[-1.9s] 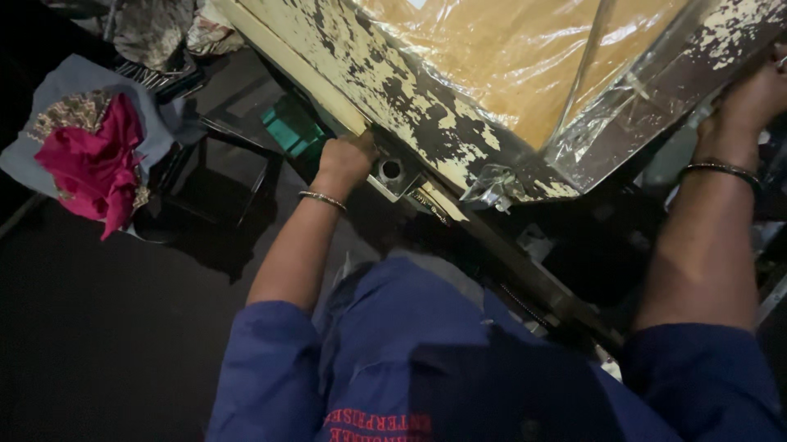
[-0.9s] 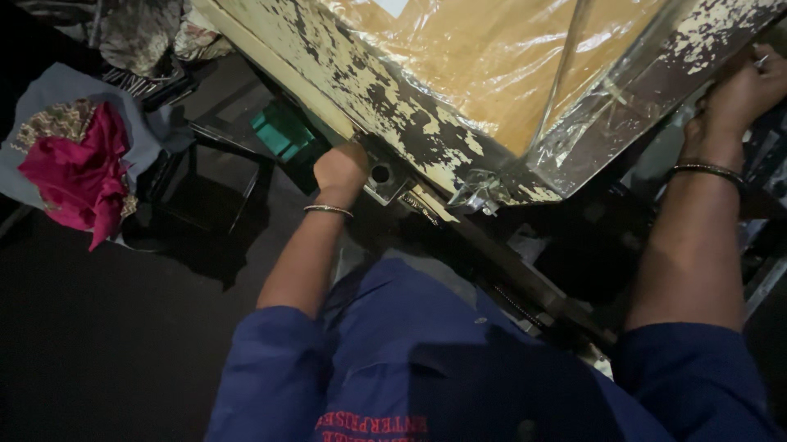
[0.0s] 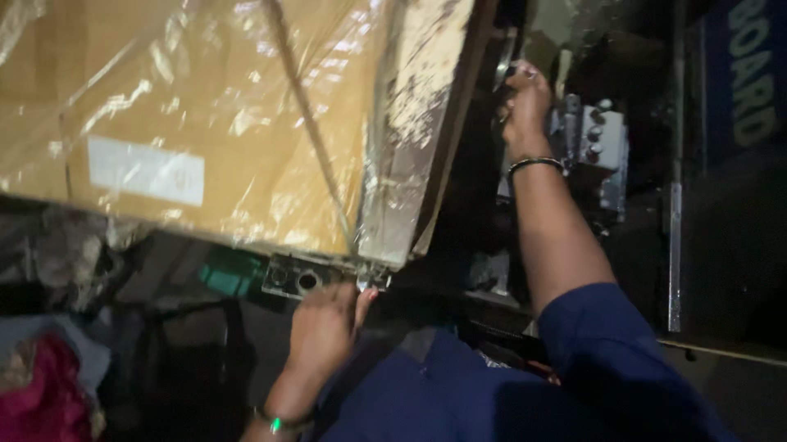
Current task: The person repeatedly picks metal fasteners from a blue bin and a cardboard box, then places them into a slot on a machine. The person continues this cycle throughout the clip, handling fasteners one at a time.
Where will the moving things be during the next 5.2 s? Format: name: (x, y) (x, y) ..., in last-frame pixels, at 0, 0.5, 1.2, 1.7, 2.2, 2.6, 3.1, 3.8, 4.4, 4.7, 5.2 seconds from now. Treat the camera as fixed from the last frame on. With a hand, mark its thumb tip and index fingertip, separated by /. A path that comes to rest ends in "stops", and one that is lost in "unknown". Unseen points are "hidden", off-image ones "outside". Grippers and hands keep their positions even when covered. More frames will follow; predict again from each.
sliding machine door with plastic-covered cardboard: (221, 117) (250, 75) (280, 84) (300, 125) (268, 147) (274, 127) (285, 116) (307, 118) (309, 112) (311, 109) (321, 109)
metal pin: (504, 113) (512, 109) (476, 248) (483, 329) (456, 338) (433, 345) (387, 365) (393, 385) (518, 441) hidden hidden
left hand: (373, 293)/(349, 304) (376, 296)/(359, 292) (373, 282)/(348, 296) (391, 284)/(370, 294) (440, 283)/(459, 291) (439, 277)/(440, 297) (446, 263)/(461, 270) (445, 276)/(445, 289) (442, 272)/(434, 287) (444, 266)/(437, 281) (444, 268)/(439, 283)
right hand: (518, 70)/(518, 62) (526, 64)/(526, 66) (470, 251)/(467, 249) (478, 328)/(491, 327) (447, 358)/(471, 342) (423, 342)/(439, 332) (381, 372)/(409, 333) (385, 388)/(419, 357) outside/(528, 438) outside outside

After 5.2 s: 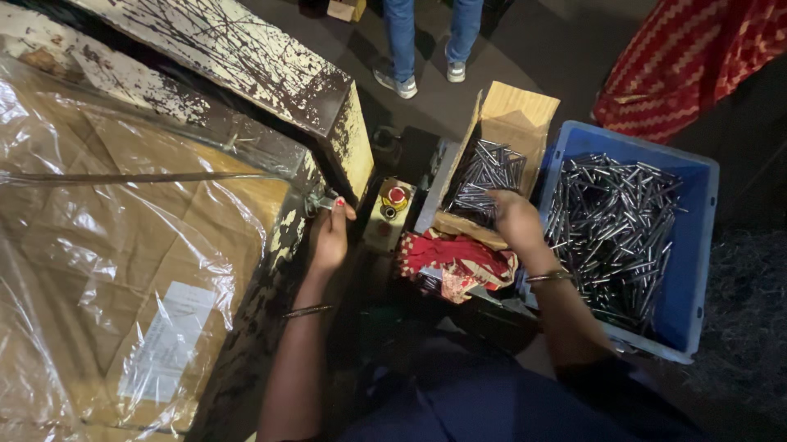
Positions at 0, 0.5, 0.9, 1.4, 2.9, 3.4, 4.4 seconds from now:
sliding machine door with plastic-covered cardboard: (129, 258) (127, 255) (128, 256) (135, 261) (150, 257) (153, 257) (159, 258)
left hand: (339, 203)/(350, 214) (338, 202)/(348, 215) (338, 202)/(348, 215) (338, 207)/(348, 217) (331, 193)/(345, 214) (330, 191)/(343, 213) (324, 192)/(338, 214)
right hand: (502, 203)/(490, 191) (490, 208)/(481, 199) (487, 206)/(476, 199) (600, 191)/(580, 185) (536, 222)/(569, 211) (567, 222)/(574, 213) (488, 168)/(491, 160)

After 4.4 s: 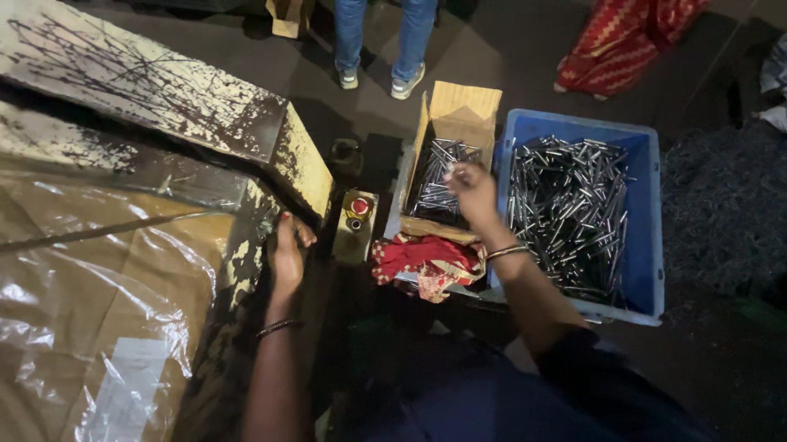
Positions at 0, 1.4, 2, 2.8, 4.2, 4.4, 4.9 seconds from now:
sliding machine door with plastic-covered cardboard: (108, 297) (104, 294) (102, 291) (102, 291) (100, 291) (98, 288) (80, 288)
metal pin: (457, 176) (433, 188) (429, 187) (427, 189) (427, 193) stops
right hand: (448, 177)/(450, 169) (426, 186)/(434, 187) (426, 190)/(427, 185) (421, 193)/(430, 192) (420, 194)/(428, 193) (417, 198)/(426, 199) (414, 198)/(425, 201)

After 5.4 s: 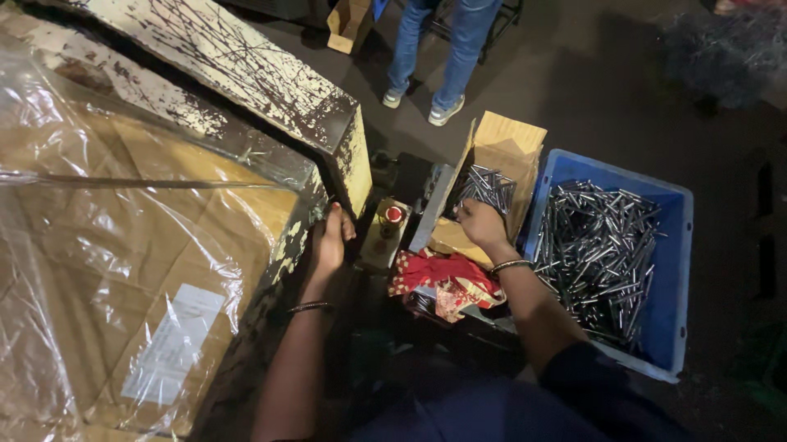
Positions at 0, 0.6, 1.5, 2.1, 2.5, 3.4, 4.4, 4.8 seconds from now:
sliding machine door with plastic-covered cardboard: (141, 252) (50, 291) (76, 267) (79, 238) (55, 219) (43, 263) (78, 204) (216, 245)
metal pin: (461, 210) (454, 210) (429, 174) (271, 154) (228, 142) (220, 134) (221, 138) (199, 114)
left hand: (335, 204)/(345, 230) (334, 199)/(342, 222) (344, 249)/(354, 255) (326, 325)/(336, 331) (331, 315)/(334, 316) (332, 330)/(334, 332) (326, 293)/(336, 298) (324, 300)/(331, 314)
right hand: (456, 209)/(464, 211) (450, 211)/(459, 216) (429, 172)/(424, 171) (245, 134)/(248, 144) (191, 117)/(196, 121) (199, 107)/(201, 118) (187, 107)/(191, 115) (183, 120)/(180, 116)

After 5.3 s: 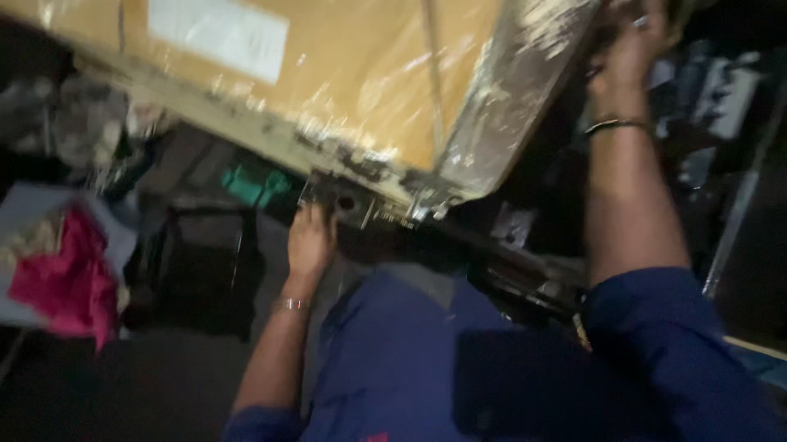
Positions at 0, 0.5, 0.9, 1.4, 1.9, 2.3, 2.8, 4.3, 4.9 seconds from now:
sliding machine door with plastic-covered cardboard: (344, 74) (344, 74) (344, 74) (344, 74) (344, 74) outside outside (387, 25) (306, 9)
small black rotary switch: (317, 193) (317, 184) (318, 183) (319, 182) (334, 190) hidden hidden hidden hidden
left hand: (336, 219)/(321, 212) (322, 188)/(317, 181) (326, 186)/(326, 184) (324, 186)/(323, 189) (358, 182)/(346, 184) (393, 238)/(381, 248) (392, 220)/(391, 227) (439, 251)/(452, 260) (483, 241)/(460, 266)
right hand: (624, 10)/outside (627, 4)/outside (631, 7)/outside outside (638, 24)/outside (636, 35)/(632, 34) (626, 42)/(616, 45) (485, 333)/(511, 325) (423, 320)/(436, 319)

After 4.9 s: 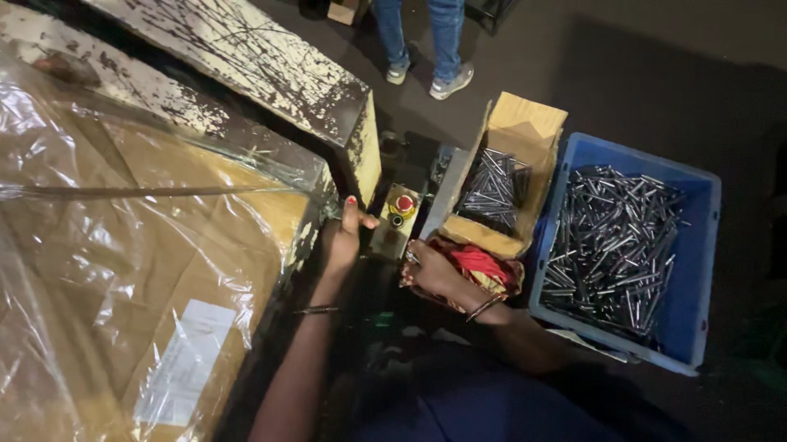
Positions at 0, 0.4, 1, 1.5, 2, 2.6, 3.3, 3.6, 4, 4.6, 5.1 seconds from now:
sliding machine door with plastic-covered cardboard: (141, 264) (142, 273) (146, 277) (158, 270) (209, 262) (282, 246) (262, 260) (242, 258) (190, 253) (148, 264) (99, 274)
metal pin: (411, 258) (415, 239) (449, 242) (456, 242) (530, 158) hidden hidden hidden hidden hidden hidden
metal pin: hidden hidden hidden hidden hidden hidden hidden hidden (591, 213) (428, 200) (415, 202)
right hand: (410, 267)/(410, 256) (420, 244)/(413, 228) (452, 234)/(434, 215) (457, 243)/(451, 218) (538, 167)/(532, 159) (603, 242)/(596, 234) (587, 240)/(578, 229) (579, 238)/(570, 236) (590, 206)/(593, 203) (416, 198)/(416, 199) (411, 207)/(411, 199)

